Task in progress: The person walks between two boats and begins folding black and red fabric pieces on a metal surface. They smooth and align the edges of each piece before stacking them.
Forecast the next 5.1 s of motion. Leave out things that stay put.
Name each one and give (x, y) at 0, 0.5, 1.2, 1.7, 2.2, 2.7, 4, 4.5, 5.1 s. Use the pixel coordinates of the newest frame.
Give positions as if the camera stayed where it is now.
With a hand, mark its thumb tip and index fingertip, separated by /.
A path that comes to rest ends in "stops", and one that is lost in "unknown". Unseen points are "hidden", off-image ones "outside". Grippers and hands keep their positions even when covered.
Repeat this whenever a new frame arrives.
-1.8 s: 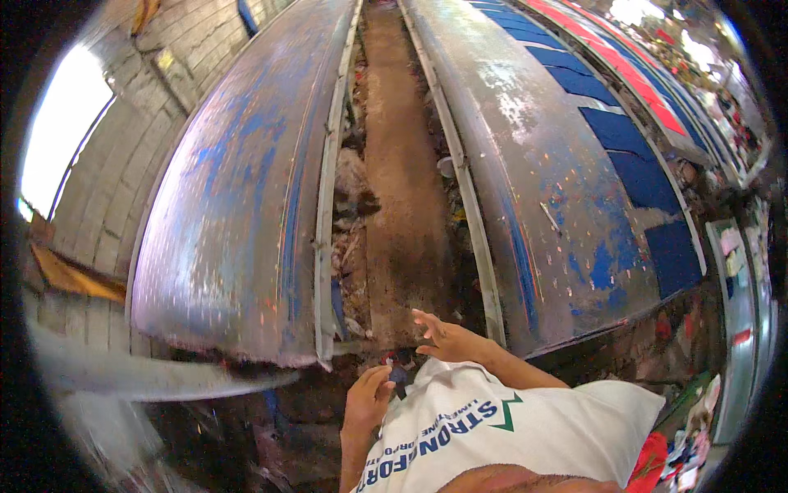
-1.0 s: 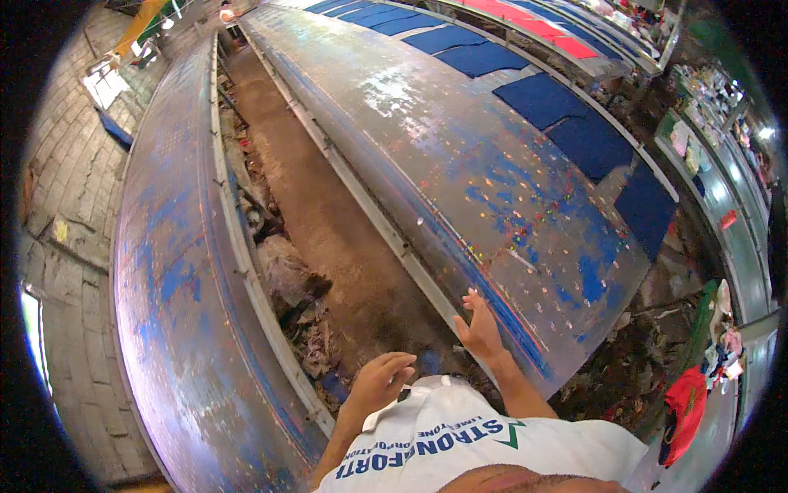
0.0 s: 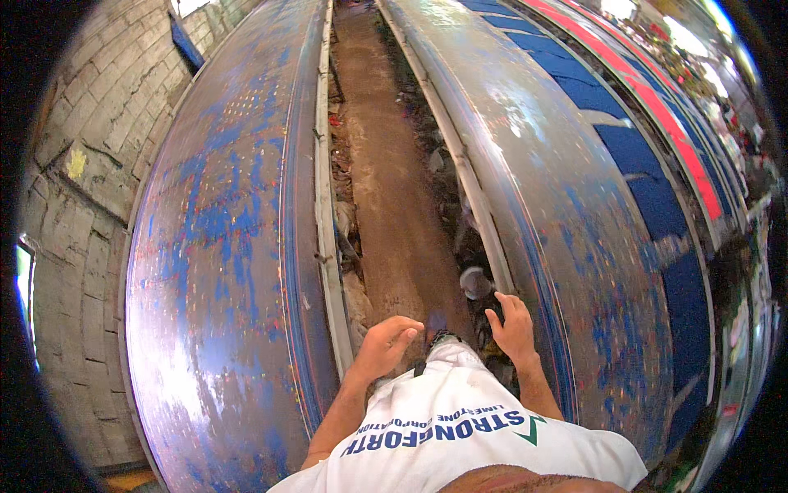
left hand: (416, 332)/(420, 327) (393, 158)/(396, 161) (362, 68)/(365, 73) (371, 37)/(373, 41) (356, 22)/(357, 24) (346, 7)/(348, 8) outside outside outside
right hand: (489, 310)/(499, 293) (443, 161)/(448, 148) (398, 86)/(400, 76) (382, 53)/(384, 44) (369, 29)/(370, 23) (363, 14)/(364, 9) outside outside outside

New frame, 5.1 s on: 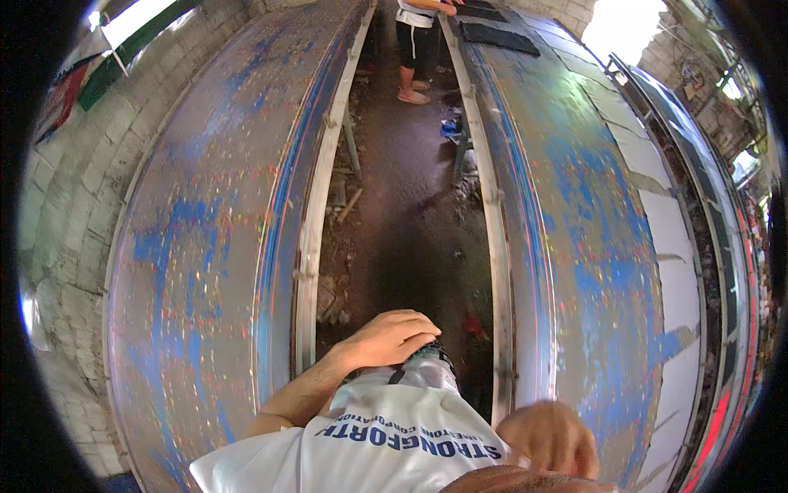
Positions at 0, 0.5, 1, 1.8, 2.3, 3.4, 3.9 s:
left hand: (430, 340)/(434, 333) (454, 155)/(457, 156) (431, 64)/(433, 65) (443, 31)/(444, 33) (442, 28)/(445, 30) (469, 30)/(487, 30) (472, 46)/(484, 42)
right hand: (538, 451)/(520, 430) (597, 146)/(582, 109) (489, 11)/(478, 0) (486, 13)/(482, 13) (485, 47)/(484, 48) (490, 60)/(509, 78) unknown

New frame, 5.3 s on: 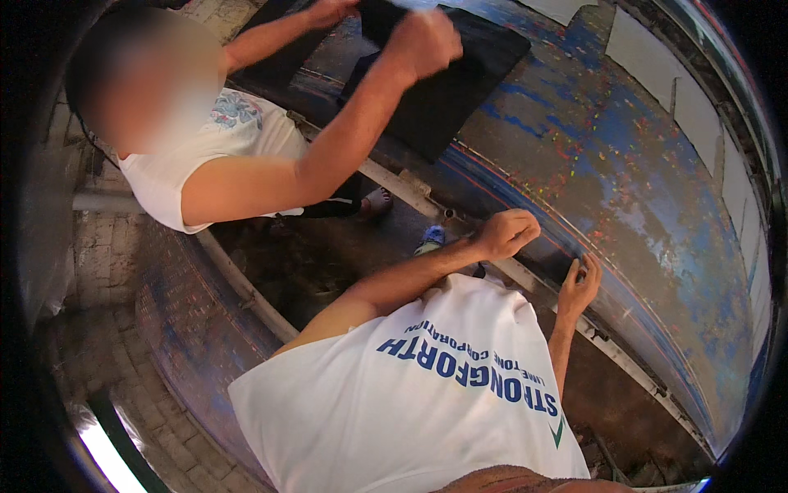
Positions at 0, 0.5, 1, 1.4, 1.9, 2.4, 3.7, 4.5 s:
stack of black fabric pieces: (449, 89) (449, 89) (449, 89) (439, 79) (449, 84) (459, 122) (582, 192) (585, 187)
left hand: (537, 236)/(534, 233) (431, 159)/(430, 152) (393, 98)/(386, 80) (406, 87)/(402, 81) (401, 118)/(402, 112) (396, 112)/(411, 99) (490, 202)/(479, 194) (512, 219)/(514, 191)
right hand: (577, 261)/(584, 254) (520, 208)/(525, 200) (460, 149)/(458, 157) (455, 136)/(461, 139) (502, 142)/(514, 139) (595, 225)/(604, 204) (581, 277)/(594, 269) (517, 212)/(524, 209)

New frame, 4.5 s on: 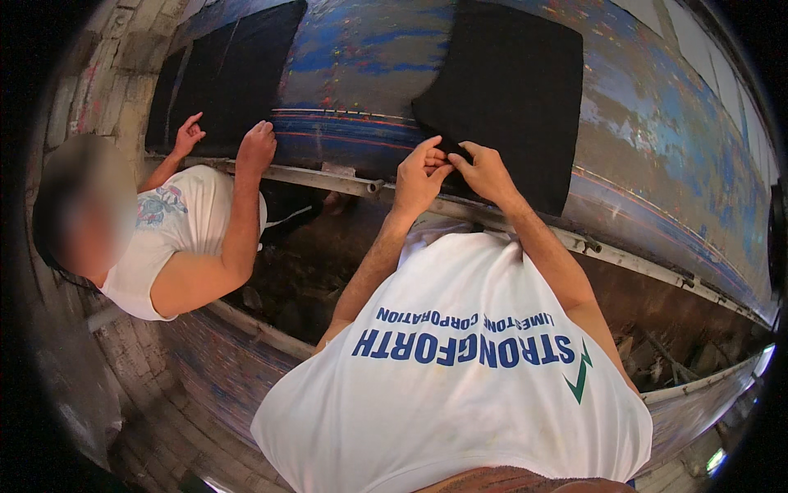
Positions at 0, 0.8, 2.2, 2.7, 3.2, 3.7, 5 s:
stack of black fabric pieces: (507, 105) (500, 98) (486, 107) (514, 90) (619, 77) (649, 106) (624, 127)
left hand: (450, 167)/(440, 138) (441, 156)/(434, 145) (445, 146)/(433, 146) (491, 74)/(493, 77) outside (550, 90)/(550, 92) (528, 129)/(528, 129)
right hand: (451, 158)/(460, 149) (455, 149)/(461, 153) (445, 181)/(450, 172) (588, 175)/(578, 165) (725, 123)/(721, 102) (699, 192)/(691, 177) (662, 194)/(650, 190)

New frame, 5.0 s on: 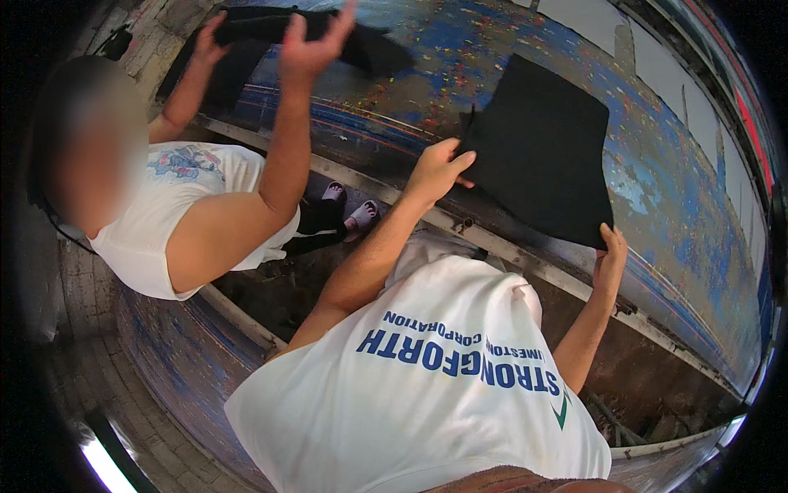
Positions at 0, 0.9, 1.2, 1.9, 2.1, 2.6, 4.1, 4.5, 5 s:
stack of black fabric pieces: (542, 150) (534, 157) (534, 159) (530, 162) (530, 160) (537, 153) (682, 220) (646, 225) (649, 221)
left hand: (471, 153)/(475, 154) (463, 192)/(466, 183) (475, 200)/(475, 188) (467, 196)/(464, 193) (454, 194)/(449, 190) (497, 158)/(502, 163) (653, 215)/(648, 216) (591, 246)/(586, 244) (616, 256)/(610, 246)
right hand: (608, 225)/(598, 222) (467, 185)/(478, 182) (479, 193)/(483, 196) (485, 191)/(488, 202) (487, 192)/(491, 197) (517, 228)/(534, 200) (701, 289)/(704, 278) (642, 307)/(646, 296) (621, 247)/(616, 261)

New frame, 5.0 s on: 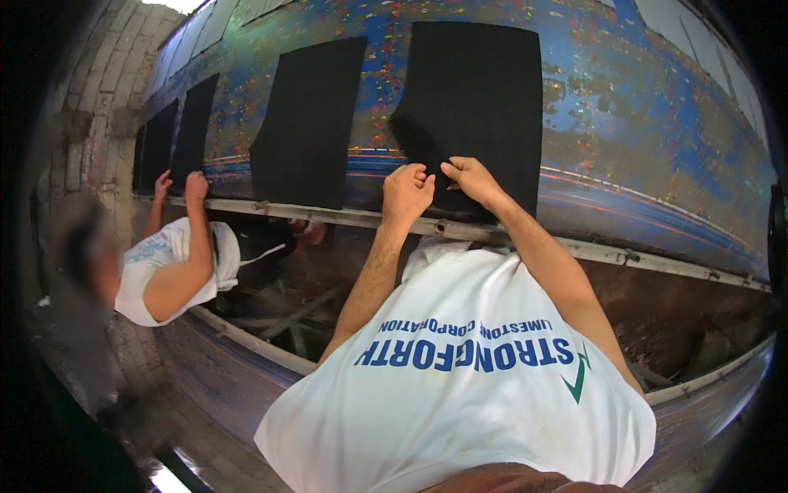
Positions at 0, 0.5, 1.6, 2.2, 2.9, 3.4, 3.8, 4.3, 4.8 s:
stack of black fabric pieces: (470, 113) (472, 113) (524, 119) (711, 217) (625, 128) (607, 135) (619, 132) (617, 129) (616, 137)
left hand: (431, 174)/(423, 167) (431, 173)/(428, 168) (489, 120)/(489, 89) (708, 61)/(702, 42) (583, 163)/(581, 153) (555, 197)/(549, 186) (578, 198)/(564, 164) (579, 190)/(572, 180) (573, 188)/(567, 178)
right hand: (441, 162)/(448, 179) (444, 160)/(448, 174) (627, 205)/(627, 189) unknown

